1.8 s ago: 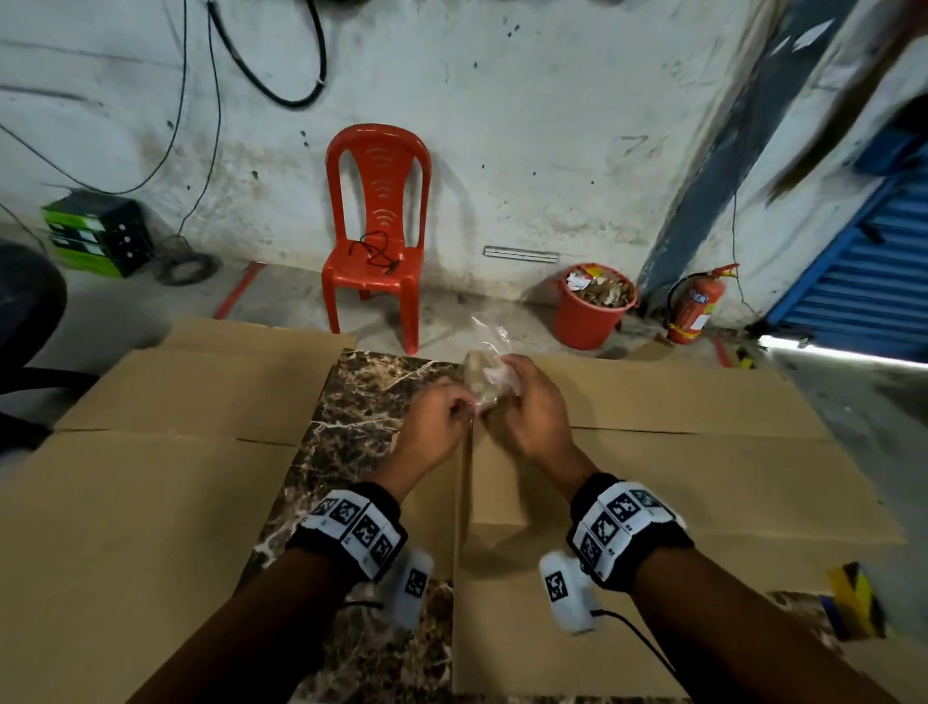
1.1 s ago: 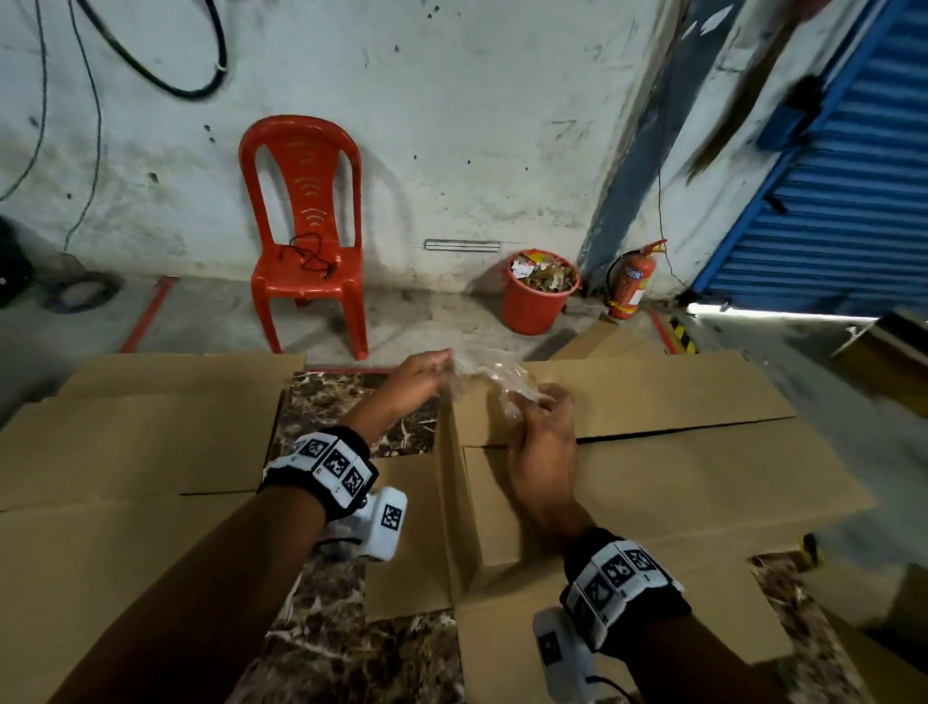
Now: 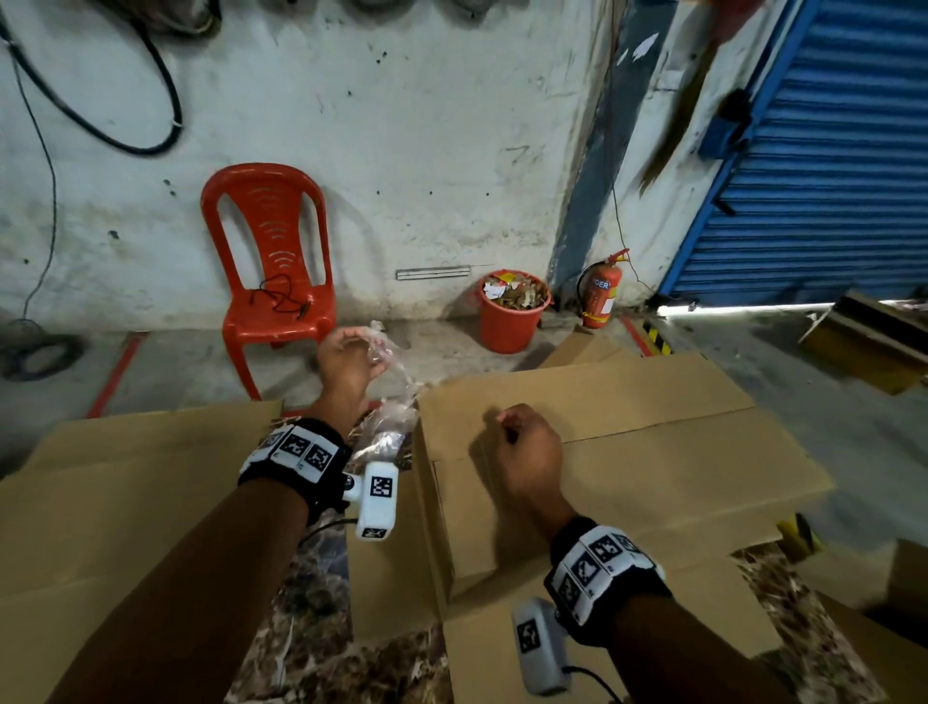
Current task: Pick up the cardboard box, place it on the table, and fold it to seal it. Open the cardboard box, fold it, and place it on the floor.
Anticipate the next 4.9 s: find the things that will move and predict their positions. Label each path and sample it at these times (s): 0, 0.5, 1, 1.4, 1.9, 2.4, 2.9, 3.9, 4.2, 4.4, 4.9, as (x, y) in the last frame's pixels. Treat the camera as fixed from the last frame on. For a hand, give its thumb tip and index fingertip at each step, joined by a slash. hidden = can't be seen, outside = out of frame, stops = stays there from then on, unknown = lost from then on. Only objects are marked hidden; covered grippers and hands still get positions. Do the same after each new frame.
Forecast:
crumpled clear packing tape: (389, 389) (391, 360) (589, 429) outside outside outside outside hidden hidden hidden hidden
long brown cardboard box: (609, 467) (612, 486) (612, 486) (612, 486) (612, 486) (612, 486) (612, 486) (612, 486) (612, 486) (612, 486) (606, 494)
left hand: (367, 345)/(369, 332) (370, 341)/(366, 329) (553, 425)/(571, 426) outside/(900, 672) outside outside outside outside outside (745, 654)/(739, 617) (503, 427)/(492, 394)
right hand: (497, 420)/(493, 424) (422, 430)/(455, 382) (612, 434)/(607, 416) outside outside outside outside outside outside outside (665, 554)/(660, 498)

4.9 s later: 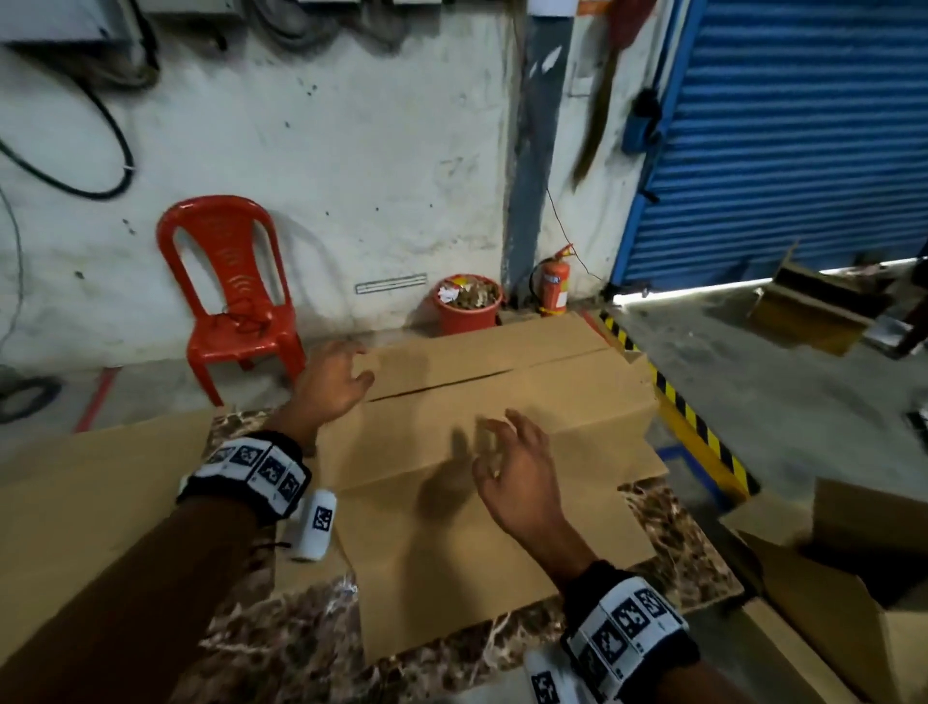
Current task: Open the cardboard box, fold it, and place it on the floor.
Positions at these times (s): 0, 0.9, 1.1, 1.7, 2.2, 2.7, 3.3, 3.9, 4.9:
long brown cardboard box: (478, 435) (393, 443) (394, 447) (419, 447) (414, 451) (393, 466) (395, 457) (404, 456) (406, 488)
left hand: (369, 380)/(362, 356) (329, 442)/(287, 470) (322, 468)/(297, 485) (352, 514)/(309, 486) (442, 525)/(439, 500) (303, 482)/(271, 472) (341, 488)/(334, 469) (364, 497)/(352, 477) (363, 534)/(380, 524)
right hand: (477, 455)/(485, 418) (443, 415)/(436, 384) (444, 408)/(457, 375) (473, 493)/(481, 467) (475, 484)/(472, 457) (474, 496)/(462, 452) (412, 509)/(463, 456) (581, 405)/(578, 397) (504, 483)/(497, 482)

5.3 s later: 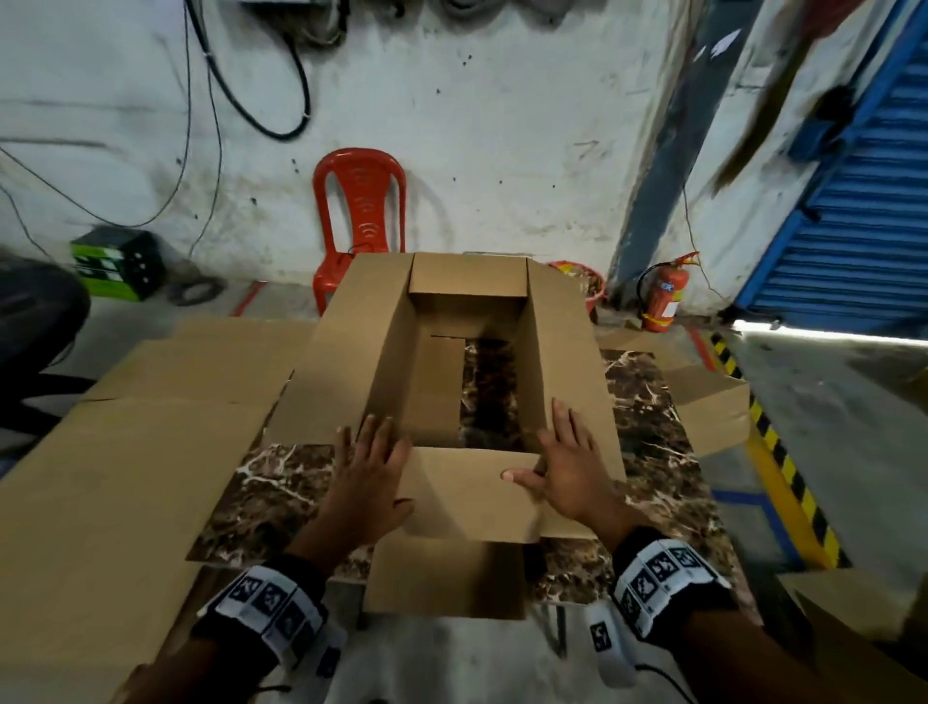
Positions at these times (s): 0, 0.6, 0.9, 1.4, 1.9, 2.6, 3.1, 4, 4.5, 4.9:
long brown cardboard box: (457, 406) (463, 361) (462, 340) (454, 358) (468, 333) (469, 347) (459, 375) (448, 359) (402, 344) (368, 284)
left hand: (406, 542)/(396, 472) (421, 319)/(416, 315) (433, 285)/(433, 258) (435, 283)/(454, 260) (446, 215)/(448, 194) (465, 271)/(470, 261) (540, 386)/(538, 381) (479, 314)/(482, 338) (333, 208)/(330, 229) (225, 211)/(193, 213)
right hand: (504, 474)/(526, 430) (536, 352)/(554, 325) (512, 290)/(524, 284) (524, 331)/(550, 295) (522, 325)/(545, 292) (519, 335)/(545, 305) (557, 421)/(570, 394) (589, 316)/(558, 339) (496, 346)/(499, 296) (473, 275)/(462, 265)

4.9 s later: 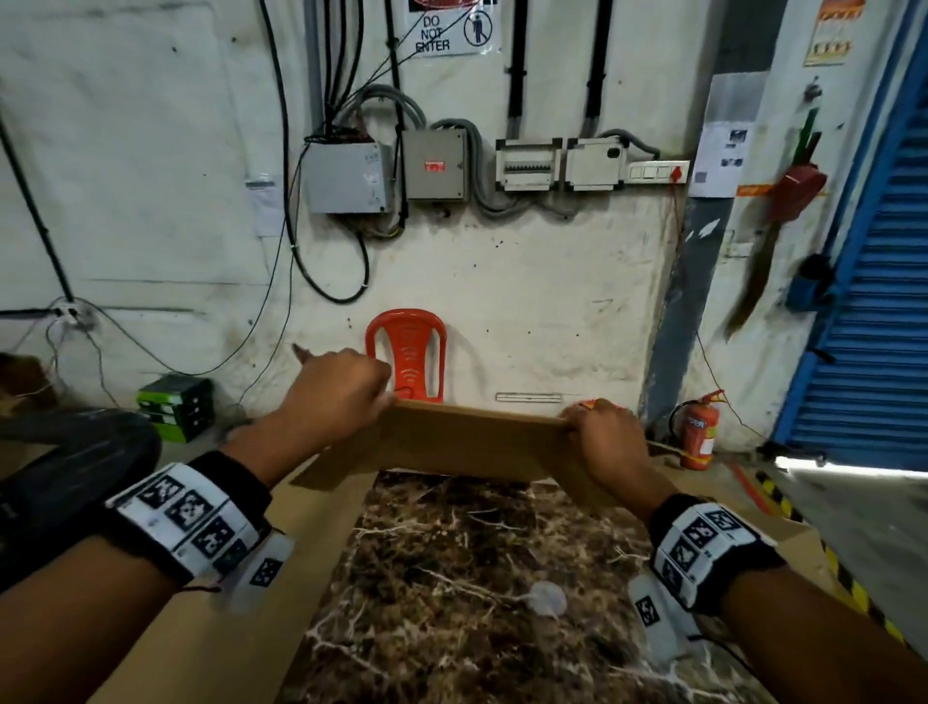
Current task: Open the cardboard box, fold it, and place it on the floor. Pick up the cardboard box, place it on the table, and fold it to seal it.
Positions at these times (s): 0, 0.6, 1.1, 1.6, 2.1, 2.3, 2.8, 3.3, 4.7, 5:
long brown cardboard box: (471, 440) (449, 483) (459, 538) (396, 566) (241, 551) (201, 554) (152, 640) (152, 640) hidden hidden
left hand: (394, 393)/(373, 395) (357, 486)/(360, 485) (337, 601)/(348, 589) (234, 679)/(256, 653) (20, 630)/(53, 608) outside/(0, 600) outside (282, 631)/(298, 591) (863, 522)/(854, 505) (863, 490)/(840, 481)
right hand: (574, 434)/(560, 425) (525, 513)/(516, 491) (550, 618)/(528, 578) outside/(468, 693) (263, 656)/(263, 598) (187, 649)/(195, 599) outside (334, 679)/(357, 623) outside outside

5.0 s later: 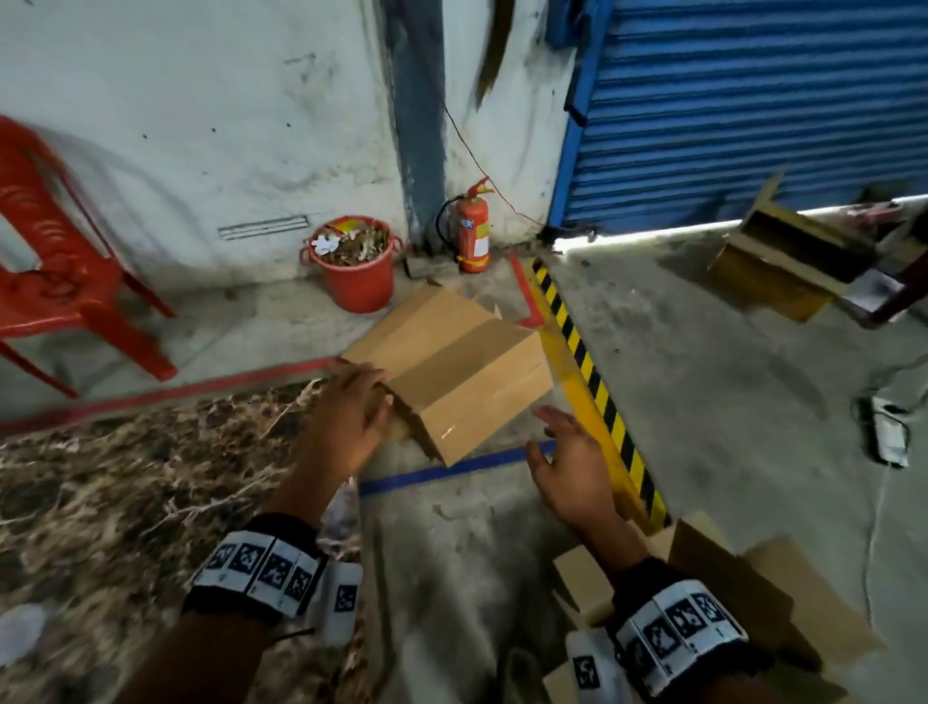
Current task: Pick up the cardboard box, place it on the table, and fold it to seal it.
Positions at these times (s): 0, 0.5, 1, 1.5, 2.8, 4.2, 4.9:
taped brown cardboard box: (467, 380) (467, 380) (467, 380) (480, 382) (598, 363) outside outside
left hand: (390, 397)/(384, 378) (405, 331)/(397, 335) (426, 365)/(421, 371) (462, 418)/(461, 417) (528, 375)/(517, 388) outside outside
right hand: (529, 441)/(534, 410) (514, 358)/(517, 344) (479, 372)/(471, 359) (493, 431)/(494, 417) (603, 374)/(598, 369) (270, 538)/(240, 501) (188, 605)/(233, 518)

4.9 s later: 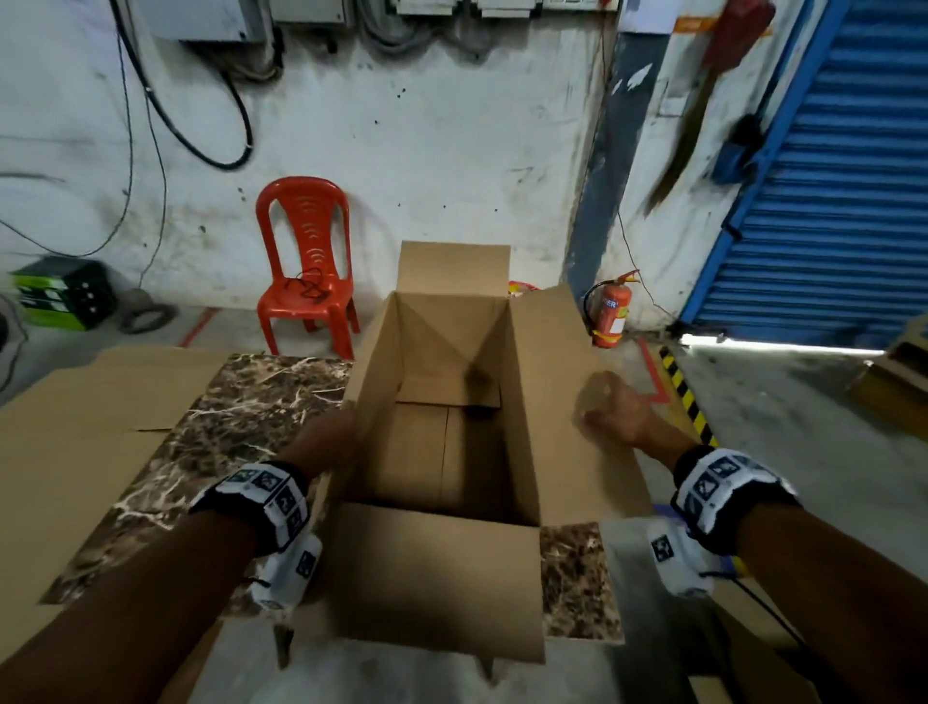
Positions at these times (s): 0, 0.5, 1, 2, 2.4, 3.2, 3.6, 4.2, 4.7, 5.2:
taped brown cardboard box: (452, 435) (461, 428) (457, 438) (307, 396) (307, 367) (335, 422) (277, 433) (336, 422) (353, 433) (355, 430)
left hand: (357, 435)/(352, 418) (391, 509)/(378, 502) (385, 495)/(380, 498) (252, 424)/(266, 442) (208, 394)/(234, 397) (225, 512)/(239, 527) (142, 452)/(162, 462) (245, 454)/(249, 468) (247, 462)/(263, 478) (269, 492)/(264, 498)
right hand: (586, 416)/(602, 385) (556, 486)/(612, 468) (571, 478)/(565, 478) (334, 420)/(342, 427) (389, 423)/(410, 429) (297, 459)/(284, 416) (244, 465)/(244, 434) (375, 435)/(404, 425) (334, 455)/(350, 436) (327, 459)/(335, 432)

